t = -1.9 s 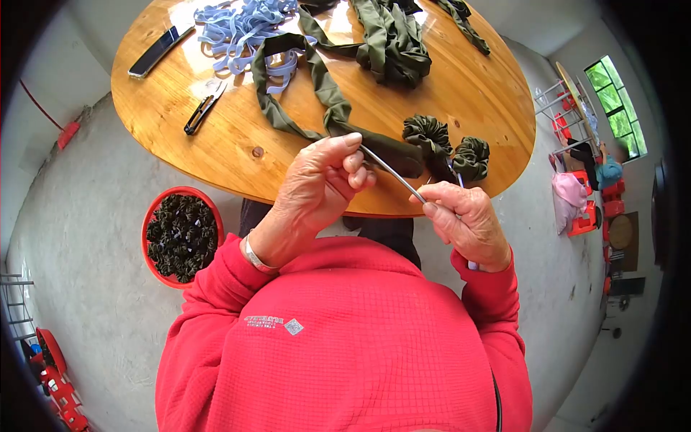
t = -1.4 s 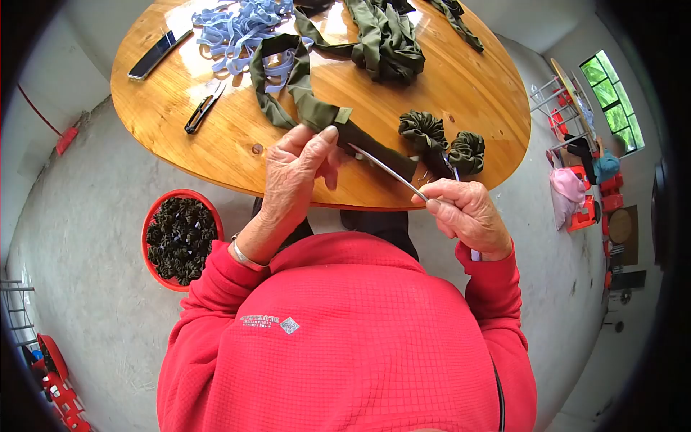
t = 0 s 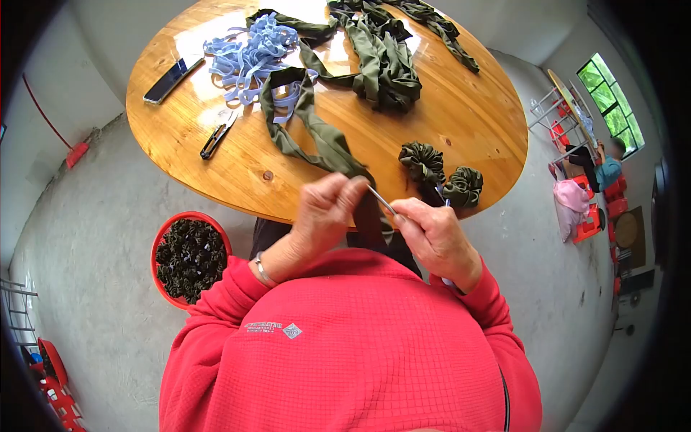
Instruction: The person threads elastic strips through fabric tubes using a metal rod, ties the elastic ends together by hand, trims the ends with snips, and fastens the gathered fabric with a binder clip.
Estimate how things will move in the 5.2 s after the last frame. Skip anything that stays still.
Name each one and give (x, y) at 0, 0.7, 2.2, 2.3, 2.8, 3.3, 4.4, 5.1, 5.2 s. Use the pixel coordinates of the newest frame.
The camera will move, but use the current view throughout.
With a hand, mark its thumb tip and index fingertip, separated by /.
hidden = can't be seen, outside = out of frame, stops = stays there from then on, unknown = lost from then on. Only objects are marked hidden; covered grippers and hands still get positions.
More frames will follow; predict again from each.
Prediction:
olive green fabric tube: (324, 138) (344, 157) (336, 170) (343, 177) (357, 191) (354, 175) (387, 93) (355, 113) (342, 117)
light blue elastic strip: (445, 199) (453, 276) hidden hidden hidden (453, 197) hidden hidden hidden
left hand: (365, 184)/(357, 206) (315, 126)/(322, 143) (280, 170)/(286, 156) (275, 168)/(287, 141) (303, 186)/(295, 180) (329, 195)/(321, 194) (363, 95)/(341, 93) (310, 111)/(305, 113) (294, 117)/(292, 121)
right hand: (398, 218)/(392, 209) (407, 217)/(404, 213) (423, 207)/(421, 207) (426, 211)/(423, 209) (416, 219)/(417, 211) (369, 203)/(369, 198) (413, 104)/(413, 94) (405, 119)/(406, 119) (402, 121)/(403, 124)

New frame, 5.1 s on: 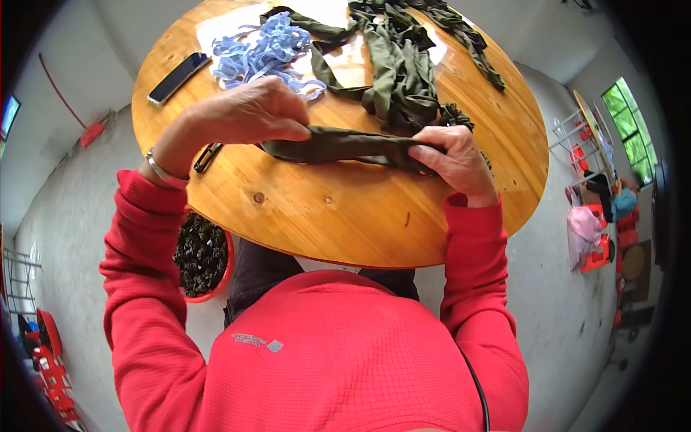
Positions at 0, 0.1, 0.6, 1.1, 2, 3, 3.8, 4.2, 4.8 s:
olive green fabric tube: (351, 145) (336, 148) (368, 147) (358, 156) (370, 144) (382, 148) (369, 123) (373, 101) (372, 111)
olive green scrunchie: (455, 117) (455, 117) (455, 117) (455, 117) (455, 117) (455, 117) (455, 117) (455, 117) (422, 163)
olive green scrunchie: (473, 226) (473, 226) (473, 226) (473, 226) hidden hidden (419, 193) (389, 188) (380, 214)
left hand: (302, 138)/(297, 138) (284, 143)/(282, 145) (349, 147)/(342, 147) (325, 150)/(320, 147) (312, 134)/(305, 138) (351, 142)/(335, 140) (287, 109)/(277, 117) (335, 99)/(310, 101) (293, 89)/(293, 98)
right hand: (412, 151)/(413, 150) (407, 154)/(410, 156) (384, 154)/(377, 138) (388, 166)/(383, 146) (436, 138)/(434, 141) (409, 148)/(410, 148) (426, 143)/(430, 140) (441, 114)/(451, 88) (485, 150)/(477, 158)

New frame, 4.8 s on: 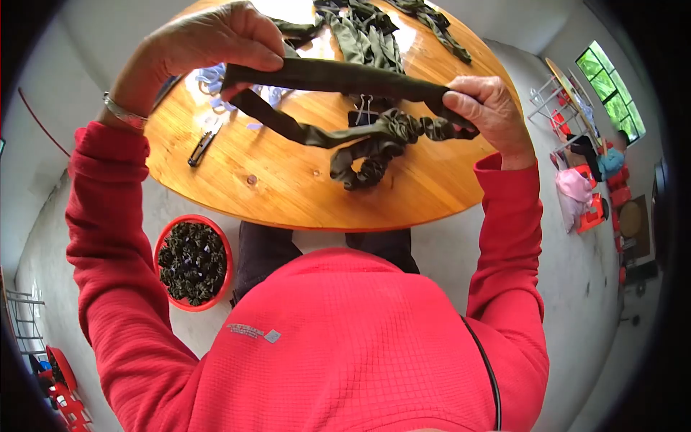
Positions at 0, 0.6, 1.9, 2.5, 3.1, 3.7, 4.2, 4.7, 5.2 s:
olive green fabric tube: (340, 77) (367, 96) hidden (353, 113) (361, 92) (353, 104) (356, 93) (339, 114) (348, 116)
olive green scrunchie: (396, 127) (387, 131) hidden (297, 163) (287, 156) stops
olive green scrunchie: (362, 164) (352, 167) hidden (333, 167) (341, 167) (330, 161) (333, 157) (329, 165) (325, 171)
black binder clip: (363, 116) (368, 117) hidden (314, 128) hidden hidden hidden hidden hidden
left hand: (274, 66)/(275, 75) (331, 96)/(323, 102) unknown
right hand: (443, 96)/(440, 106) (403, 104)/(403, 114) unknown

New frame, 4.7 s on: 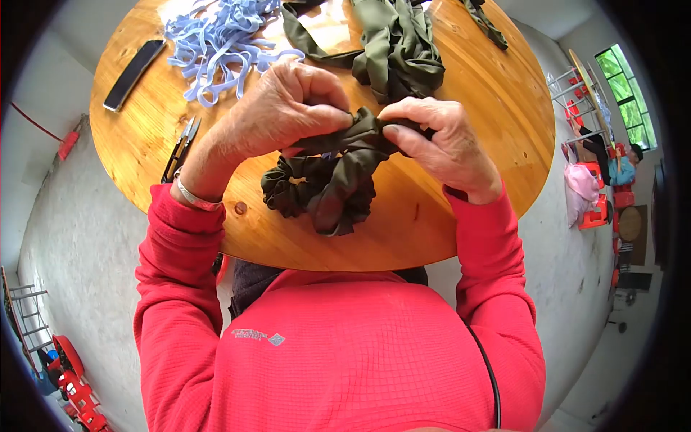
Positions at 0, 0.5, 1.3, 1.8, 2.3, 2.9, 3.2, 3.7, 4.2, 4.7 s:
olive green fabric tube: (362, 134) (375, 142) (385, 124) (380, 129) (400, 130) (379, 147) (405, 125) (387, 151) (376, 133) (382, 133)
olive green scrunchie: (341, 199) (334, 209) (328, 215) (330, 214) (303, 219) (305, 217) (293, 231) (286, 225) (306, 211) (282, 218)
left hand: (344, 124)/(343, 124) (345, 118)/(343, 131) (349, 109)/(356, 113) (357, 117)/(366, 130) (355, 121)/(357, 125) (365, 129)/(368, 132) (357, 108)/(386, 145) (377, 134)/(374, 144) (360, 104)/(371, 127) (363, 121)/(358, 142)
right hand: (391, 132)/(383, 120) (426, 132)/(417, 130) (433, 126)/(419, 118) (392, 135)/(377, 116) (441, 135)/(422, 127) (392, 144)/(387, 133) (440, 127)/(437, 126) (401, 146)/(405, 145) (392, 136)/(385, 125) (394, 141)/(386, 135)

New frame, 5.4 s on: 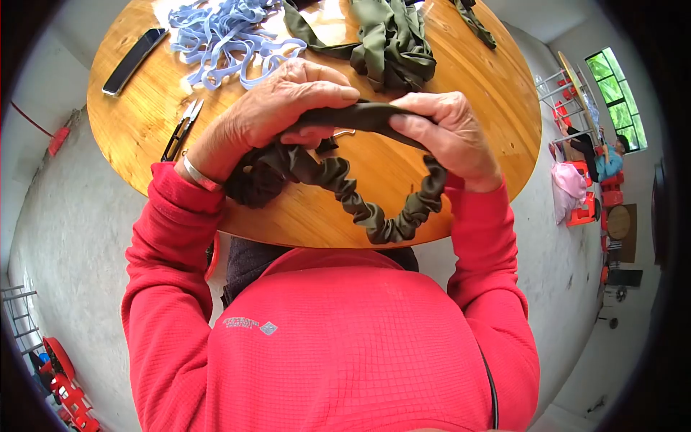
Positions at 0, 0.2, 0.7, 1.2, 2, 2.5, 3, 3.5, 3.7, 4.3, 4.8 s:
olive green fabric tube: (369, 117) (372, 138) (356, 137) (381, 187) (359, 183) (404, 171) (394, 191) (387, 184) (380, 183) (371, 176) (372, 168)
olive green scrunchie: (256, 179) (253, 184) (258, 187) (273, 210) (272, 213) (267, 206) (269, 211) (266, 205) (265, 211) stops
left hand: (358, 100)/(345, 124) (357, 122)/(350, 137) (357, 119)/(357, 132) (343, 175)/(356, 174) (367, 161)/(374, 174) (364, 178)/(372, 183) (372, 181)/(368, 177) (365, 176)/(369, 166) (369, 169)/(367, 166) (356, 167)/(359, 163) (363, 156)/(360, 155)
right hand: (389, 124)/(383, 121) (393, 141)/(389, 141) (370, 132)/(368, 111) (409, 183)/(406, 179) (377, 192)/(371, 167) (437, 184)/(433, 173) (416, 197)/(415, 185) (413, 197)/(409, 182) (412, 197)/(407, 182) (378, 189)/(377, 170) (386, 172)/(383, 159)

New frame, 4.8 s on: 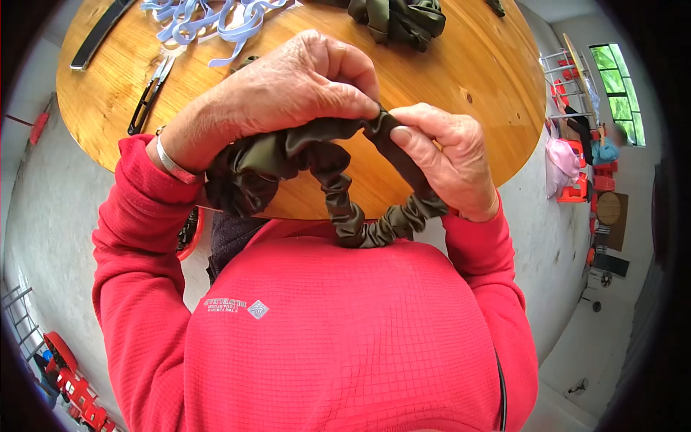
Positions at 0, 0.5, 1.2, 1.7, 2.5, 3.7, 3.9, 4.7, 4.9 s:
olive green fabric tube: (378, 130) (366, 125) (376, 192) (375, 186) (359, 178) (351, 180) (348, 184) (347, 199) (349, 203)
olive green scrunchie: (259, 72) (259, 72) (259, 72) (259, 72) (259, 72) (264, 105) (277, 105) (289, 102) (292, 104)
olive green scrunchie: (241, 181) (239, 182) (237, 196) (242, 195) (247, 202) (269, 233) (252, 230) (244, 234) (245, 235)
black binder clip: hidden hidden hidden hidden hidden (321, 128) (333, 139) (337, 146) (340, 147)
left hand: (369, 114)/(363, 113) (370, 110)/(366, 108) (324, 195)/(339, 177) (355, 181)/(353, 176) (359, 164)/(364, 135) (296, 170)/(309, 157) (299, 175)/(316, 168) (299, 178)/(305, 176) (304, 181)/(307, 178)
right hand: (396, 135)/(392, 119) (376, 131)/(383, 113) (418, 192)/(417, 182) (402, 185)/(406, 174) (384, 174)/(372, 157) (379, 179)/(375, 166) (381, 183)/(376, 170) (384, 200)/(375, 183) (381, 201)/(372, 185)

